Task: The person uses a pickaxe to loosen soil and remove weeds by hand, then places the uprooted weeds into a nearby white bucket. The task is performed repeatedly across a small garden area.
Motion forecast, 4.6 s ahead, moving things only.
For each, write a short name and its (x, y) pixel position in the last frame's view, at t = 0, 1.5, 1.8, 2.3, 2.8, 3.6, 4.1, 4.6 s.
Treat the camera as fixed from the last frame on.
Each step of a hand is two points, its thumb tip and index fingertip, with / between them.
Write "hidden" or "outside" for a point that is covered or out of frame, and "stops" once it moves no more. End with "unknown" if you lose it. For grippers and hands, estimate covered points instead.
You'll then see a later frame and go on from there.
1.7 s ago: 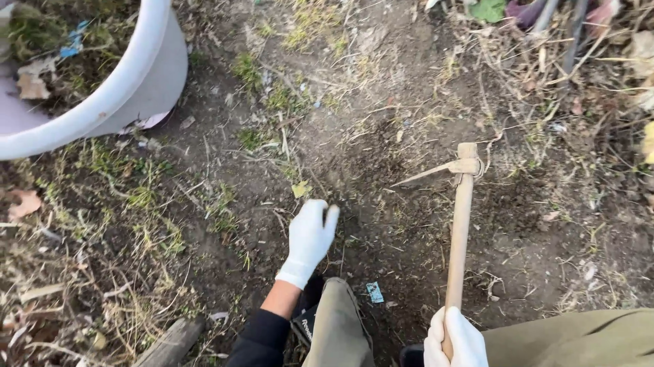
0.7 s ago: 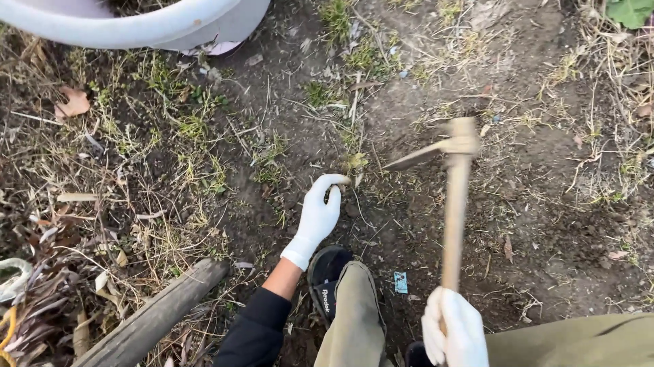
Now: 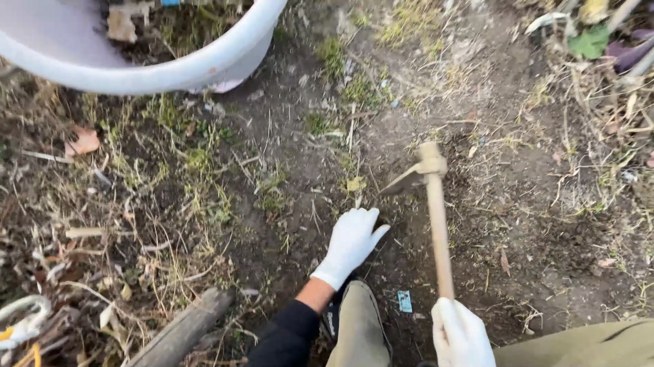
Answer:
wooden-handled pickaxe: (437, 219) (387, 177) (384, 170) (416, 167) (382, 172) (391, 138) (380, 140) (411, 141)
clump of green weeds: hidden (307, 174) (306, 171) (348, 175) (302, 181) (336, 160) (313, 164) (343, 156)
left hand: (389, 227)/(375, 217) (308, 166)/(317, 164) (309, 163)/(315, 160) (353, 176)/(352, 167) (306, 187)/(305, 173) (342, 159)/(342, 155) (321, 162)/(316, 160) (349, 152)/(346, 149)
right hand: (437, 313)/(441, 329) (395, 218)/(397, 243) (394, 226)/(398, 251) (420, 226)/(425, 250) (387, 203)/(394, 231) (397, 191)/(400, 218) (385, 189)/(389, 216) (407, 203)/(408, 231)

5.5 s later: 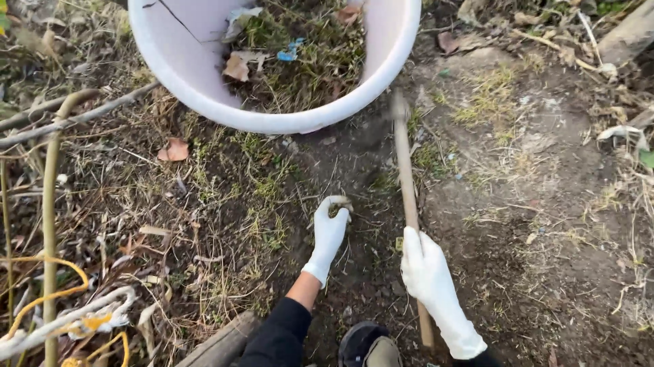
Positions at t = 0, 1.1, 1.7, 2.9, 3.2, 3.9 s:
wooden-handled pickaxe: (408, 189) (426, 185) (476, 205) (361, 240) (364, 252) (395, 241)
clump of green weeds: (338, 209) (348, 208) (381, 200) (281, 267) (282, 267) (337, 254)
left hand: (344, 211)/(348, 203) (350, 212)/(351, 199) (390, 203)/(381, 191) (283, 262)/(288, 247) (287, 259)/(293, 245) (339, 261)/(335, 253)
right hand: (406, 235)/(410, 258) (425, 232)/(422, 257) (464, 267)/(462, 292) (380, 289)/(389, 311) (388, 292)/(405, 319) (411, 282)/(423, 313)

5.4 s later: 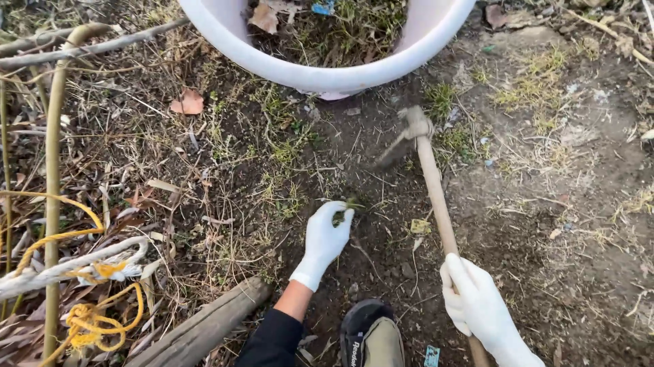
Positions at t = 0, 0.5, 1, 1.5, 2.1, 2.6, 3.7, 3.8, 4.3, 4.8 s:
wooden-handled pickaxe: (436, 199) (459, 202) (468, 214) (451, 218) (440, 204) (450, 209) (463, 221) stops
clump of green weeds: (343, 213) (371, 221) (364, 203) (376, 218) outside hidden hidden hidden hidden hidden
small pinch of weeds: hidden hidden hidden hidden hidden hidden (382, 235) (401, 232) (384, 169) hidden
left hand: (349, 210)/(349, 206) (385, 231)/(374, 203) (368, 202)/(367, 208) (374, 219)/(373, 216) outside (353, 192)/(346, 188) (379, 240)/(388, 230) (396, 244)/(403, 224) (395, 162)/(398, 183) (392, 137)/(399, 118)
right hand: (444, 261)/(449, 287) (460, 258)/(461, 290) (468, 261)/(467, 291) (453, 259)/(454, 287) (440, 245)/(443, 271) (446, 252)/(449, 276) (460, 258)/(460, 281) stops

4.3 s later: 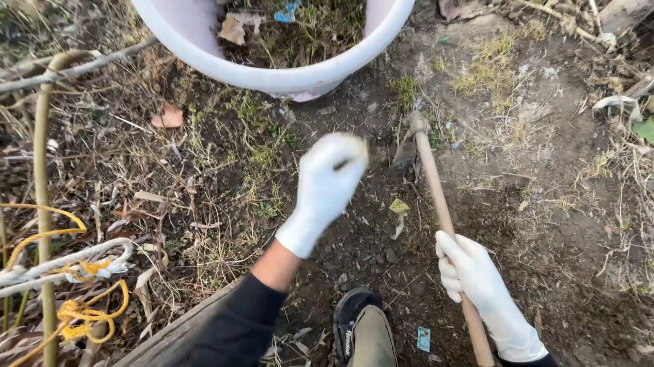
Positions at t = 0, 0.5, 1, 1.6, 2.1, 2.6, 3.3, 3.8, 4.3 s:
wooden-handled pickaxe: (438, 199) (437, 199) (444, 243) (465, 221) (319, 201) (316, 203) (347, 199) (310, 203) (325, 214)
handful of weeds and dry stems: hidden hidden hidden (369, 246) (281, 256) (278, 242) (286, 203) (287, 241) (277, 229)
left hand: (363, 151)/(367, 169) (356, 127)/(360, 109) (389, 244)/(390, 240) (373, 249)/(373, 251) (286, 251)/(287, 241) (281, 233)/(271, 219) (288, 202)/(288, 208) (292, 245)/(294, 245) (284, 228)/(273, 223)
right hand: (437, 236)/(441, 259) (438, 233)/(442, 260) (473, 300)/(485, 340) (493, 289)/(498, 321) (346, 230)/(360, 252) (339, 229)/(355, 245) (373, 232)/(390, 255) (348, 239)/(362, 257) (355, 242)/(372, 260)

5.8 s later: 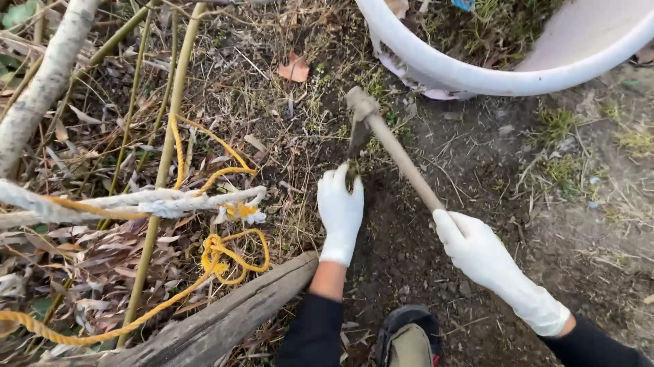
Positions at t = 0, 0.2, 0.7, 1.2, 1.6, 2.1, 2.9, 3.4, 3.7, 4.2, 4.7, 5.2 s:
wooden-handled pickaxe: (415, 178) (427, 177) (403, 156) (405, 150) (424, 161) (502, 223) (517, 217) (427, 192) (490, 199) (499, 211) (462, 199) (439, 203)
handful of weeds and dry stems: (352, 175) (355, 166) (405, 214) (375, 200) (368, 165) (405, 169) (477, 253) (465, 278) (459, 248) (376, 153) (403, 220) (335, 212)
left hand: (355, 181)/(347, 169) (363, 169)/(356, 163) (408, 216)/(404, 215) (381, 202)/(380, 182) (376, 165)/(363, 151) (407, 177)/(401, 185) (463, 254)/(466, 259) (463, 284)/(461, 285) (450, 237)/(445, 257) (370, 161)/(371, 160) (389, 232)/(386, 228) (334, 236)/(311, 220)
right hand: (441, 212)/(436, 240) (446, 209)/(448, 243) (423, 183)/(426, 207) (425, 184)/(438, 208) (446, 200)/(451, 213) (522, 258)/(535, 290) (532, 263)/(545, 294) (454, 228)/(465, 255) (511, 245)/(524, 273) (514, 248)/(525, 281) (487, 241)/(499, 276) (466, 240)/(477, 276)

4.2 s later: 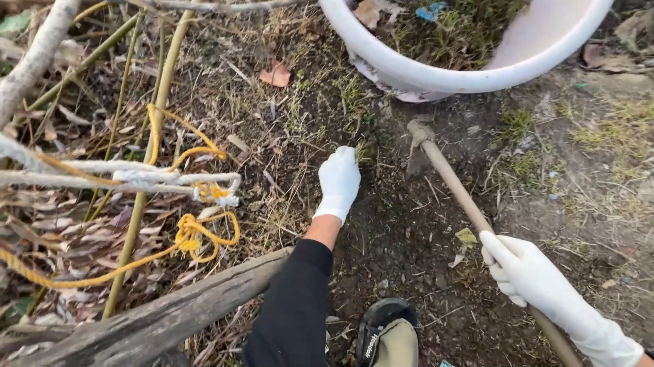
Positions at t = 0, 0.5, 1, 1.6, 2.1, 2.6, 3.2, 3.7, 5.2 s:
wooden-handled pickaxe: (465, 202) (430, 192) (411, 196) (446, 183) (408, 198) (409, 194) (426, 212) (444, 210) (449, 207)
handful of weeds and dry stems: (357, 155) (381, 215) (318, 212) (436, 207) (465, 282) (315, 213) (343, 201) (360, 204) (348, 225)
left hand: (351, 162)/(352, 161) (368, 227)/(364, 223) (317, 235)/(295, 220) (442, 210)/(431, 221) (464, 287)/(461, 286) (304, 234)/(301, 229) (327, 221)/(331, 226) (356, 227)/(344, 218) (325, 222)/(327, 222)
right hand: (480, 236)/(490, 267) (454, 229)/(465, 262) (436, 230)/(447, 263) (476, 228)/(484, 261) (446, 244)/(459, 277) (441, 242)/(453, 277) (461, 260)/(475, 293) (473, 258)/(484, 292) (485, 264)/(498, 297)

